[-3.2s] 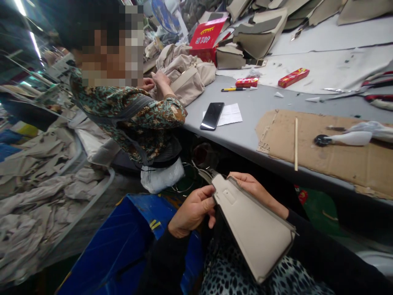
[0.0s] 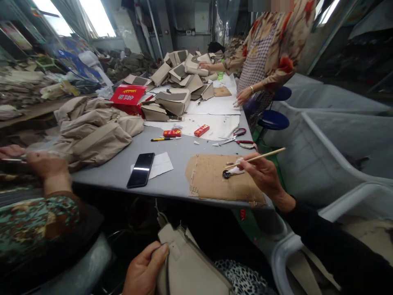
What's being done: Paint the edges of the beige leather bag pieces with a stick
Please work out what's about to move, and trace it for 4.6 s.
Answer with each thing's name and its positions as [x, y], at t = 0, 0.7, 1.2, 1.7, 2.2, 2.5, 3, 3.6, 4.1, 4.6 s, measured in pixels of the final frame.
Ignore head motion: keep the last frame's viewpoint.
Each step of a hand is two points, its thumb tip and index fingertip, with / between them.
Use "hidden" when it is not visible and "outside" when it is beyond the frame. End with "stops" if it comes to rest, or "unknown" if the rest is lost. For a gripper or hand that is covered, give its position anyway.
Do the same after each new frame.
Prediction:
beige leather bag: [193, 270] [201, 265] [202, 267] [203, 281] [204, 282] [205, 284] [204, 283] [204, 287] [202, 290] [203, 273]
thin wooden stick: [258, 157] [257, 175] [255, 179] [253, 190] [222, 227] [221, 227] [219, 231] [226, 245] [230, 257] [268, 201]
left hand: [172, 243]/[169, 254] [179, 235]/[178, 247] [180, 235]/[178, 244] [179, 237]/[177, 247] [179, 238]/[177, 244] [179, 238]/[177, 244] [179, 237]/[176, 241] [179, 238]/[174, 244] [180, 237]/[173, 248] [180, 237]/[176, 246]
right hand: [241, 162]/[240, 164] [246, 174]/[243, 176] [246, 180]/[241, 179] [242, 189]/[241, 191] [214, 229]/[211, 230] [213, 230]/[209, 230] [212, 234]/[206, 233] [218, 250]/[209, 252] [223, 260]/[211, 264] [251, 198]/[247, 192]

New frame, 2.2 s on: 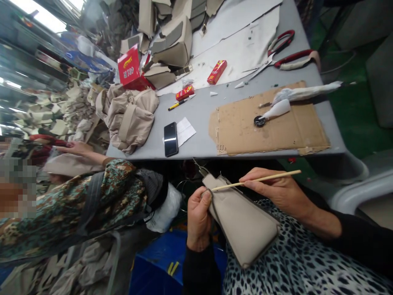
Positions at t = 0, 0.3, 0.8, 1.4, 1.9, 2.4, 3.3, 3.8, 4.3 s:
beige leather bag: [241, 221] [242, 222] [241, 222] [242, 224] [240, 226] [241, 213] [244, 213] [252, 213] [253, 213]
thin wooden stick: [255, 180] [254, 180] [252, 183] [260, 196] [265, 207] [334, 144] [307, 119] [301, 163] [289, 176]
left hand: [211, 192]/[212, 194] [211, 192]/[212, 194] [211, 191]/[211, 192] [212, 191]/[210, 194] [212, 190]/[209, 197] [213, 189]/[214, 194] [220, 186]/[222, 193] [226, 183]/[226, 193] [226, 184]/[227, 194]
right hand: [245, 183]/[241, 184] [243, 184]/[239, 184] [242, 188]/[236, 187] [251, 202]/[240, 205] [256, 211]/[242, 214] [297, 146]/[289, 140] [287, 121]/[284, 120] [278, 164]/[271, 165] [263, 176]/[255, 178]

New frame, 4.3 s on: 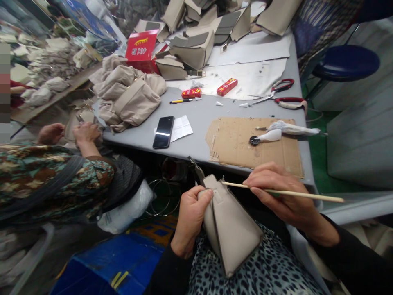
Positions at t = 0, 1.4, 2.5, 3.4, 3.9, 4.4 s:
thin wooden stick: [280, 192] [269, 184] [269, 188] [263, 185] [266, 185] [239, 146]
right hand: [252, 189]/[247, 189] [255, 187]/[249, 187] [254, 190]/[250, 190] [251, 184]/[250, 190] [257, 183]/[255, 189] [243, 148]/[234, 144]

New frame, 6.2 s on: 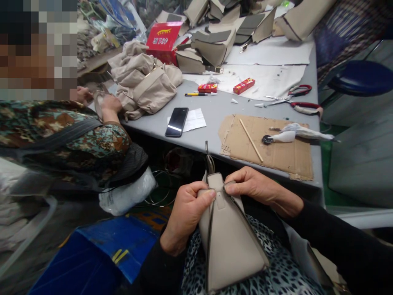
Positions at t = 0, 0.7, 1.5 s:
right hand: [225, 192]/[229, 199] [220, 194]/[222, 197] [218, 190]/[221, 193]

